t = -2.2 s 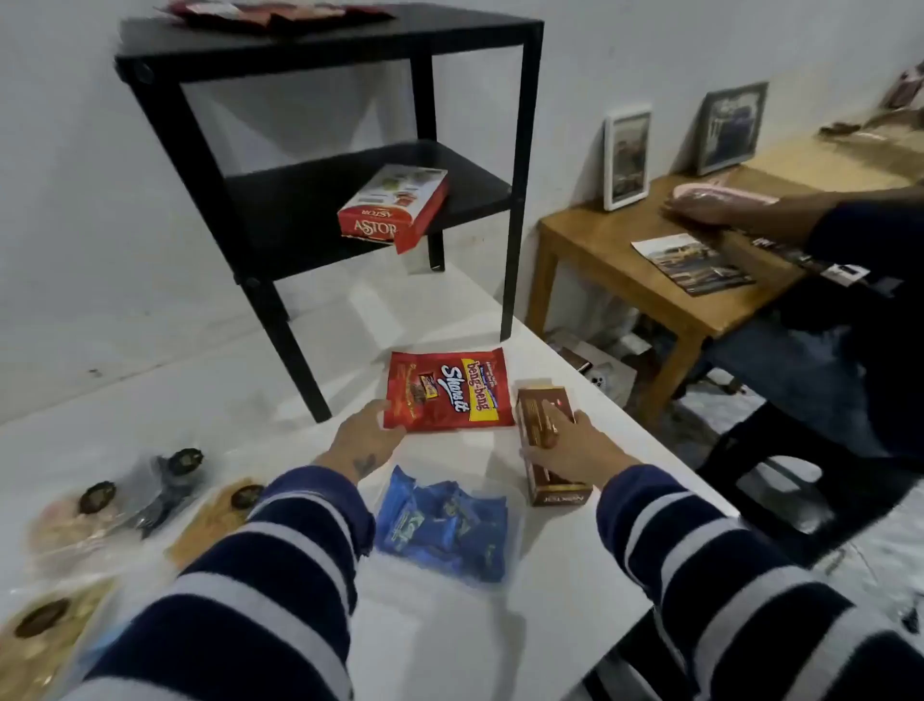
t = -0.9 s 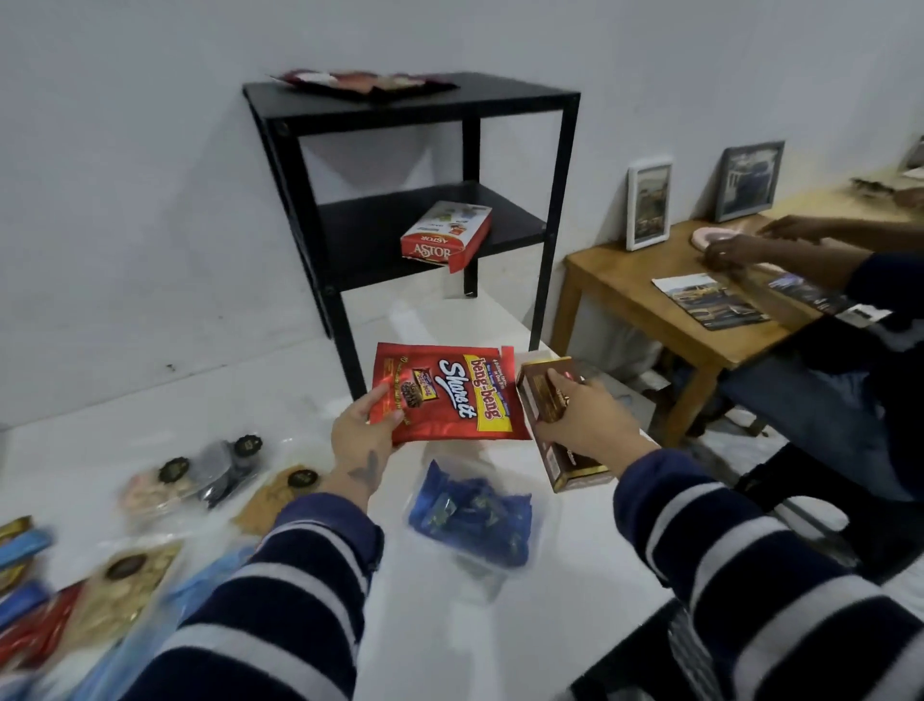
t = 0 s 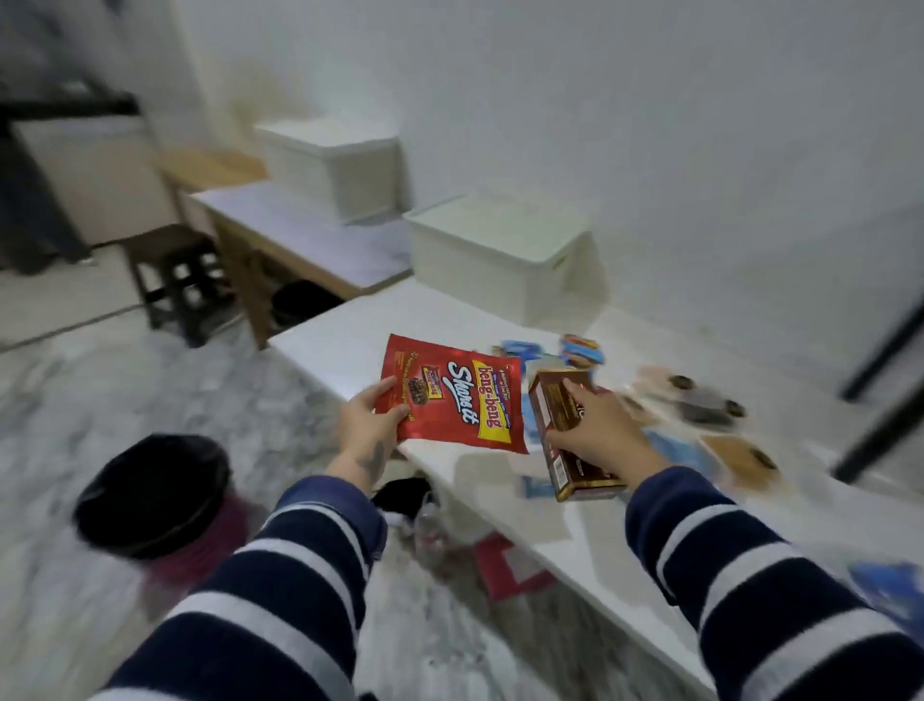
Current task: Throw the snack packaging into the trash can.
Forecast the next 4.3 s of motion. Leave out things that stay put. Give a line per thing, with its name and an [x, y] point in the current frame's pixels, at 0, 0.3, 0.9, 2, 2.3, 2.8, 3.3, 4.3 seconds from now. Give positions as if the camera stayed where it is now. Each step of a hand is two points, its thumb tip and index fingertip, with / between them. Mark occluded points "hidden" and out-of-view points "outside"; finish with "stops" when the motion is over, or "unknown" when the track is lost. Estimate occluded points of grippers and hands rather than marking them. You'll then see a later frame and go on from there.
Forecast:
red Beng-Beng Share It bag: [453, 393] [315, 398] [179, 513] [198, 533] stops
brown snack box: [572, 435] [409, 397] [241, 465] [192, 522] stops
left hand: [407, 409]/[395, 379] [230, 407]/[216, 383] [85, 472]/[74, 460] [110, 444]/[100, 444] [88, 407]/[89, 402] [220, 306]/[232, 298] [571, 357]/[578, 342] outside
right hand: [544, 429]/[565, 379] [343, 391]/[361, 342] [152, 430]/[165, 407] [138, 431]/[156, 424] [131, 398]/[146, 392] [257, 315]/[282, 305] [636, 385]/[661, 370] outside

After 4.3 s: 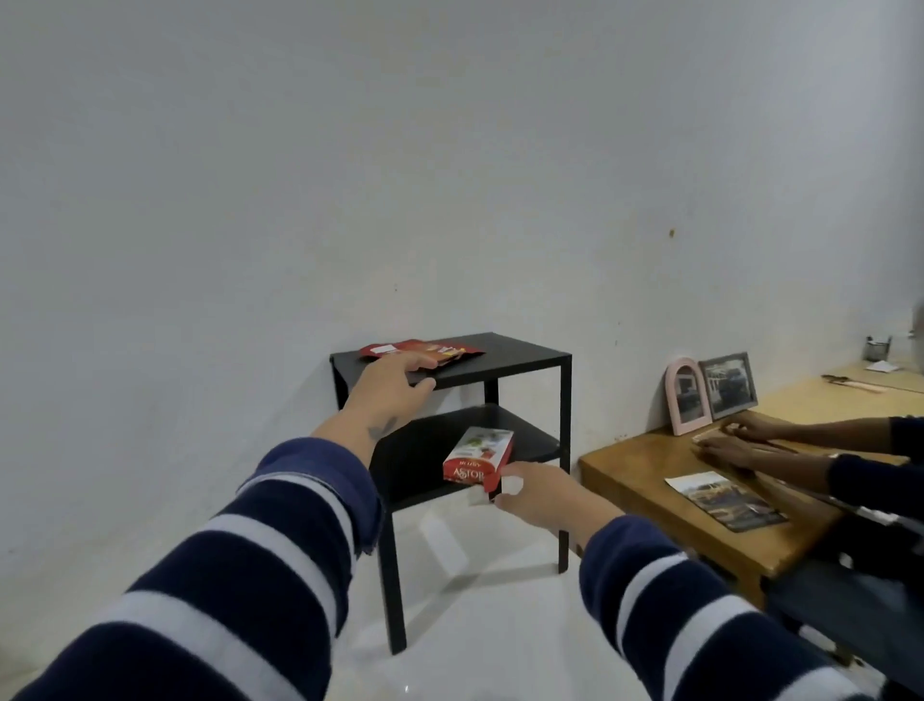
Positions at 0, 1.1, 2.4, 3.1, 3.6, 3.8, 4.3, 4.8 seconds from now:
red Beng-Beng Share It bag: [422, 351] [444, 359] outside hidden hidden hidden hidden hidden
red and white Astor box: [478, 455] [499, 458] outside hidden hidden hidden hidden hidden
left hand: [434, 377]/[438, 360] [408, 351]/[434, 346] outside unknown
right hand: [493, 493]/[498, 468] [506, 472]/[516, 447] outside unknown

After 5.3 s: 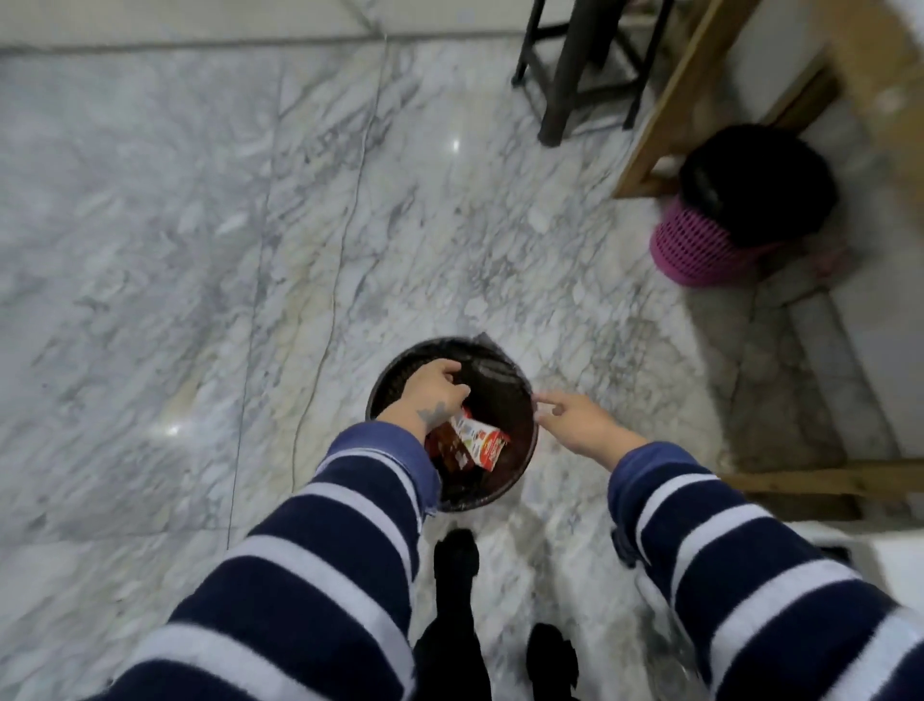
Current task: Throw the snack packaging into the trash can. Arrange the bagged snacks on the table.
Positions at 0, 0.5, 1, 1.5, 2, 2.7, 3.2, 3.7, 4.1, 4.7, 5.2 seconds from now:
left hand: [469, 388]/[459, 368] outside unknown
right hand: [533, 411]/[530, 395] outside unknown

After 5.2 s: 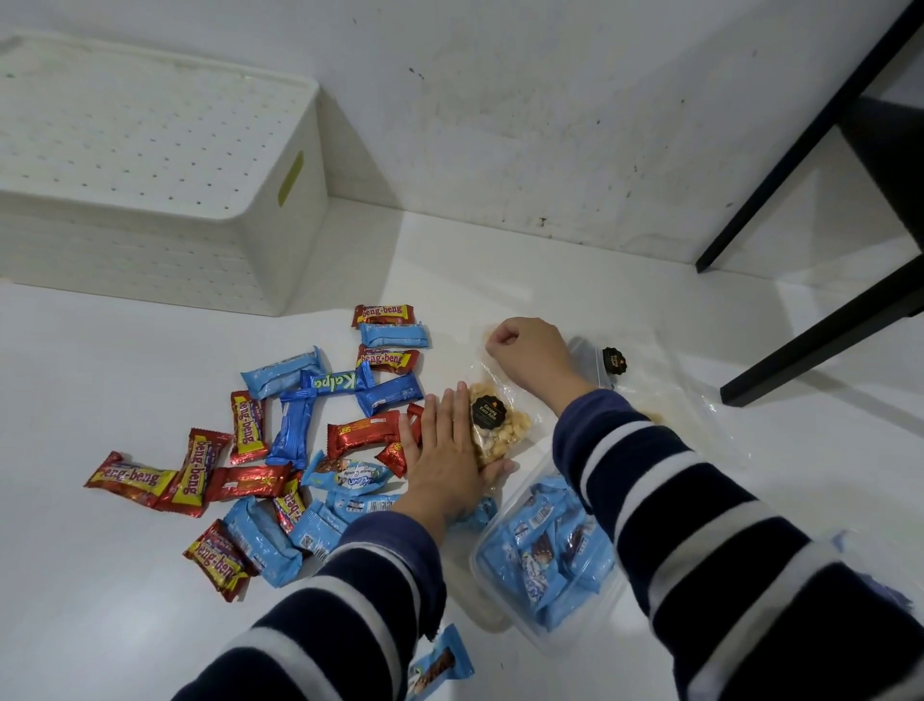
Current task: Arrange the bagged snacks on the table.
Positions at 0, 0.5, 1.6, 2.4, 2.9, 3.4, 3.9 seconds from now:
clear bag of peanuts: [495, 418] [503, 420] [477, 400] [445, 226] [435, 212] stops
clear bag of pastel snack balls: [508, 345] [508, 345] [508, 345] [508, 345] [508, 345] [508, 345] [535, 358]
left hand: [513, 446]/[456, 380] [502, 372]/[483, 370] [456, 332]/[465, 343] [412, 270]/[403, 240] [420, 277]/[406, 241] [461, 288]/[451, 249] [534, 368]/[512, 320]
right hand: [497, 343]/[488, 351] [523, 366]/[518, 364] [511, 392]/[501, 387] [476, 227]/[454, 193] [467, 216]/[455, 183] [500, 284]/[490, 262] [598, 365]/[591, 367]

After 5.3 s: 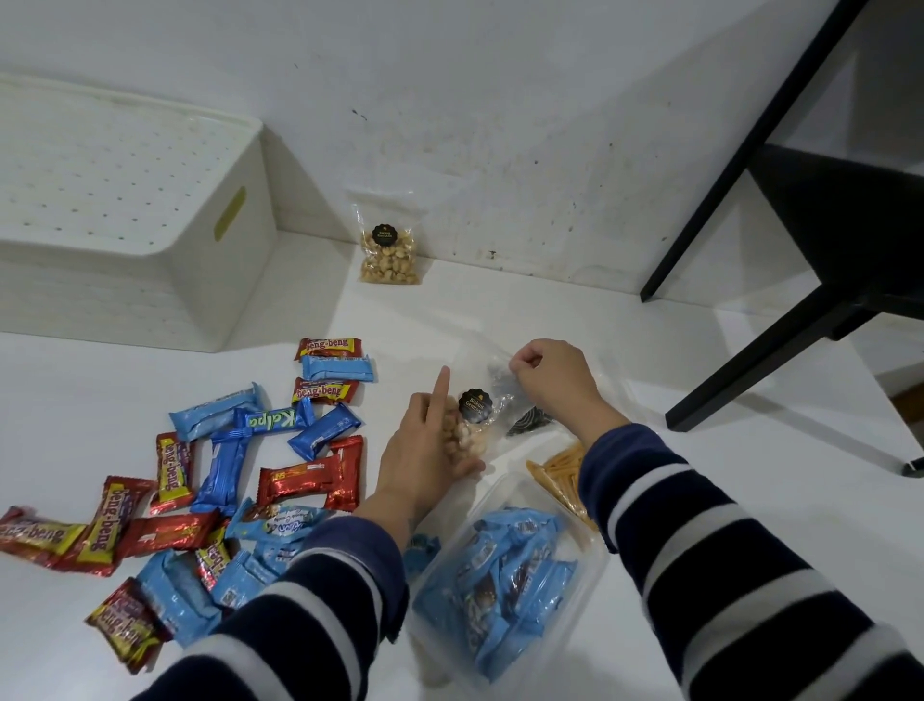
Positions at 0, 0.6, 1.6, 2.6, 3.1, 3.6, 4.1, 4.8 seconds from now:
clear bag of pastel snack balls: [471, 421] [470, 422] [459, 415] [460, 428] [448, 390] [473, 293] [450, 257] [451, 259]
left hand: [486, 464]/[442, 362] [485, 464]/[443, 363] [474, 456]/[429, 362] [473, 358]/[477, 364] [444, 325]/[449, 328] [450, 410]/[437, 372] [450, 425]/[438, 389] [496, 400]/[475, 360]
right hand: [522, 364]/[511, 370] [493, 350]/[489, 355] [491, 359]/[489, 345] [500, 356]/[495, 367] [476, 403]/[455, 374] [501, 301]/[486, 248] [481, 259]/[470, 215] [595, 367]/[581, 344]

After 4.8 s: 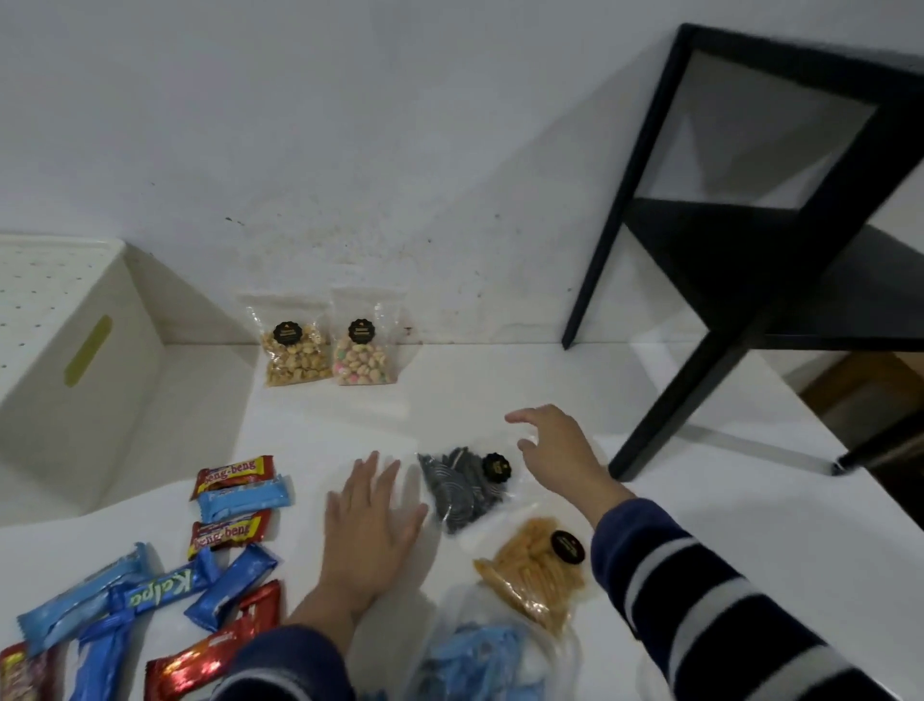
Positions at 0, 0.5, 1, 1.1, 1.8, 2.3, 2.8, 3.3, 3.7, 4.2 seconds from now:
clear bag of dark snacks: [466, 484] [458, 488] [412, 512] [411, 512] [415, 510] [415, 518] [415, 521] [411, 508] [416, 514] [409, 526]
left hand: [423, 503]/[398, 455] [473, 520]/[436, 439] [432, 558]/[374, 472] [429, 556]/[371, 474] [431, 554]/[379, 474] [430, 562]/[375, 482] [430, 563]/[372, 483] [426, 546]/[367, 477] [407, 435]/[402, 447] [407, 438]/[419, 448]
right hand: [524, 437]/[506, 414] [540, 451]/[538, 444] [507, 441]/[478, 438] [497, 436]/[472, 433] [466, 423]/[465, 432] [445, 422]/[435, 433] [413, 414]/[419, 415] [458, 429]/[447, 417] [457, 434]/[433, 432] [446, 433]/[433, 441]

